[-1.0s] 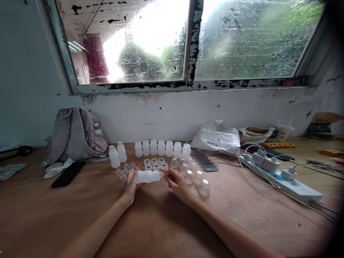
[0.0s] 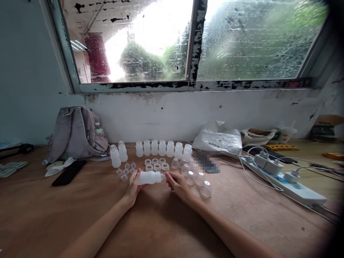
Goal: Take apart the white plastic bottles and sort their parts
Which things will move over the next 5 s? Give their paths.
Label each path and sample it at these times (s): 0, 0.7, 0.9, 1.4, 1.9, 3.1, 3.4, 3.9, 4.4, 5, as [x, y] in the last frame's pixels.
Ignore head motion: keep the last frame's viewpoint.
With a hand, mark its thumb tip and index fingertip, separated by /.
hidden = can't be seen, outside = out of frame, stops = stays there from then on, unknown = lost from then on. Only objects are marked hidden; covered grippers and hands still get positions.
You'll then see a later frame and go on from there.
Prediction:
white plastic bottle: [147, 178] [153, 184] [152, 184] [151, 184] [152, 184] [164, 183] [164, 184] [162, 184] [163, 186] [155, 178]
white screw ring with nipple: [159, 177] [164, 179] [164, 179] [162, 178] [164, 179] [164, 171] [164, 171] [161, 172] [163, 174] [164, 169]
clear dome cap: [190, 178] [190, 178] [190, 178] [190, 178] [190, 178] [190, 178] [190, 178] [190, 178] [190, 178] [178, 159]
left hand: [140, 170]/[143, 172] [150, 177]/[152, 180] [150, 178]/[152, 180] [149, 177]/[151, 179] [152, 180]/[151, 180] [156, 179]/[157, 169] [166, 168]/[167, 167] [159, 171]/[161, 166] [168, 190]/[162, 171] [157, 178]/[157, 174]
right hand: [167, 174]/[168, 184] [169, 170]/[173, 179] [168, 171]/[173, 179] [163, 179]/[162, 174] [164, 176]/[162, 178] [168, 175]/[167, 163] [169, 174]/[167, 162] [162, 190]/[159, 175] [186, 171]/[187, 169] [183, 158]/[182, 156]

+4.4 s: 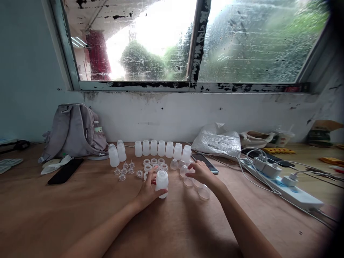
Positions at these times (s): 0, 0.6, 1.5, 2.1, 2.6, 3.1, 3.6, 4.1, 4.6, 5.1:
white plastic bottle: [162, 186] [154, 179] [153, 180] [153, 183] [161, 187] [162, 186] [140, 159] [131, 150] stops
white screw ring with nipple: [162, 175] [163, 169] [164, 174] [163, 177] [161, 174] [163, 175] [139, 149] [130, 143] stops
clear dome cap: [188, 179] [177, 160] [170, 171] [168, 175] [162, 169] [163, 168] [140, 142] [130, 139] stops
left hand: [166, 191]/[161, 171] [156, 178]/[156, 174] [158, 181]/[156, 177] [158, 184]/[155, 181] [162, 188]/[161, 174] [164, 168]/[164, 161] [142, 140]/[141, 140] [133, 138]/[130, 138] [131, 137]/[129, 134] [140, 176]/[140, 175]
right hand: [186, 172]/[187, 170] [183, 159]/[181, 157] [173, 167]/[170, 167] [171, 170]/[170, 172] [165, 175]/[163, 162] [165, 179]/[166, 162] [168, 177]/[169, 164] [168, 177]/[167, 166] [168, 178]/[166, 167] [165, 180]/[163, 172]

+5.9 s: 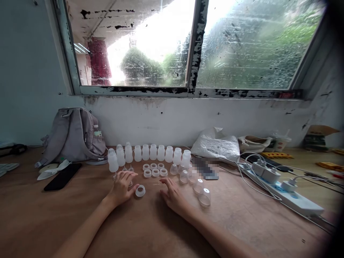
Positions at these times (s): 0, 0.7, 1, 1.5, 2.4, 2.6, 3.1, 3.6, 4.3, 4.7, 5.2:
white screw ring: [140, 191] [140, 191] [140, 191] [150, 181] [154, 180] [155, 181] [156, 180] [152, 181] [155, 179] [155, 185] [157, 186]
clear silicone nipple: hidden hidden hidden [146, 181] [154, 184] [154, 185] [155, 182] [152, 182] [156, 188] stops
left hand: [137, 186]/[138, 178] [137, 183]/[137, 175] [131, 180]/[129, 181] [144, 182]/[144, 182] [149, 185]/[154, 177] [151, 185]/[155, 181] [153, 186]/[156, 183] [150, 175]/[152, 172] [155, 182]/[155, 176] [158, 191]/[158, 180] [156, 184]/[157, 184]
right hand: [165, 191]/[160, 183] [164, 191]/[160, 186] [157, 197]/[152, 184] [154, 187]/[153, 185] [157, 187]/[155, 183] [156, 187]/[155, 184] [157, 187]/[157, 186] [159, 186]/[157, 184] [161, 187]/[158, 181] [164, 186]/[160, 179] [162, 190]/[156, 181]

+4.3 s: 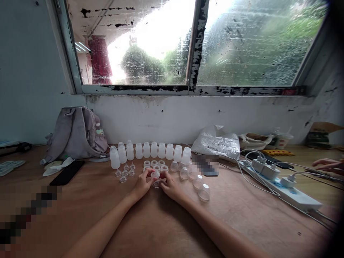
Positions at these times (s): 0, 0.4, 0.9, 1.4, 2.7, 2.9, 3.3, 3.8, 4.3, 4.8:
white screw ring: [156, 175] [156, 181] [158, 182] [158, 181] [161, 179] [161, 179] [162, 179] [162, 180] [159, 179] [159, 181]
left hand: [156, 178]/[155, 173] [159, 187]/[159, 176] [157, 180]/[158, 180] [156, 181]/[158, 180] [160, 180]/[160, 179] [158, 181]/[160, 179] [158, 184]/[160, 179] [159, 184]/[161, 181] [155, 180]/[158, 178] [152, 181]/[157, 180]

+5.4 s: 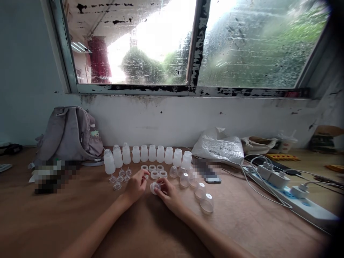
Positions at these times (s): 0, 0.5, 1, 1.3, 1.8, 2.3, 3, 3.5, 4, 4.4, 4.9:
white screw ring: [155, 188] [155, 188] [160, 179] [161, 175] [159, 178] [158, 182] [161, 186] [162, 186] [160, 186] stops
clear silicone nipple: [156, 188] [156, 186] [162, 178] [163, 174] [161, 178] [161, 181] [164, 185] [166, 185] [164, 185] stops
white plastic bottle: [136, 154] [135, 155] [147, 185] [149, 187] [148, 185] [147, 187] [149, 191] [150, 191] [149, 190] stops
left hand: [142, 178]/[148, 174] [138, 151]/[138, 150] [146, 182]/[148, 178] [153, 188]/[146, 171] [153, 191]/[148, 178] [151, 192]/[149, 180] [153, 197]/[151, 182] stops
right hand: [156, 188]/[156, 186] [156, 187]/[157, 185] [165, 178]/[163, 175] [166, 174]/[165, 171] [164, 178]/[162, 174] [164, 182]/[162, 177] [164, 178]/[167, 190] [166, 177]/[168, 189] [164, 181]/[167, 191] [163, 184]/[169, 194] [162, 182]/[161, 184]

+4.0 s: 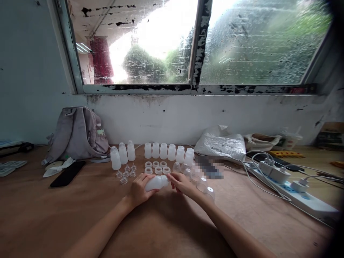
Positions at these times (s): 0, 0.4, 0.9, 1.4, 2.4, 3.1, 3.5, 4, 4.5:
white screw ring: [164, 181] [164, 181] [163, 180] [164, 181] [166, 184] [159, 174] [162, 179] [164, 181] [164, 182]
clear silicone nipple: [168, 179] [168, 180] [166, 179] [168, 180] [171, 183] [163, 171] [166, 177] [167, 179] [168, 180]
clear dome cap: [209, 194] [209, 194] [209, 194] [209, 194] [208, 195] [173, 168] [171, 174] [169, 178] [169, 180]
left hand: [157, 191]/[156, 177] [157, 191]/[156, 177] [157, 190]/[155, 177] [158, 190]/[157, 177] [159, 195]/[158, 179] [154, 182]/[152, 176] [155, 186]/[155, 178] [156, 188]/[156, 180] [157, 189]/[156, 181]
right hand: [168, 175]/[171, 185] [167, 178]/[173, 187] [166, 177]/[166, 179] [165, 178]/[162, 179] [205, 193]/[209, 190] [178, 171]/[175, 165] [176, 175]/[175, 172] [174, 178]/[171, 173] [172, 181]/[168, 174]

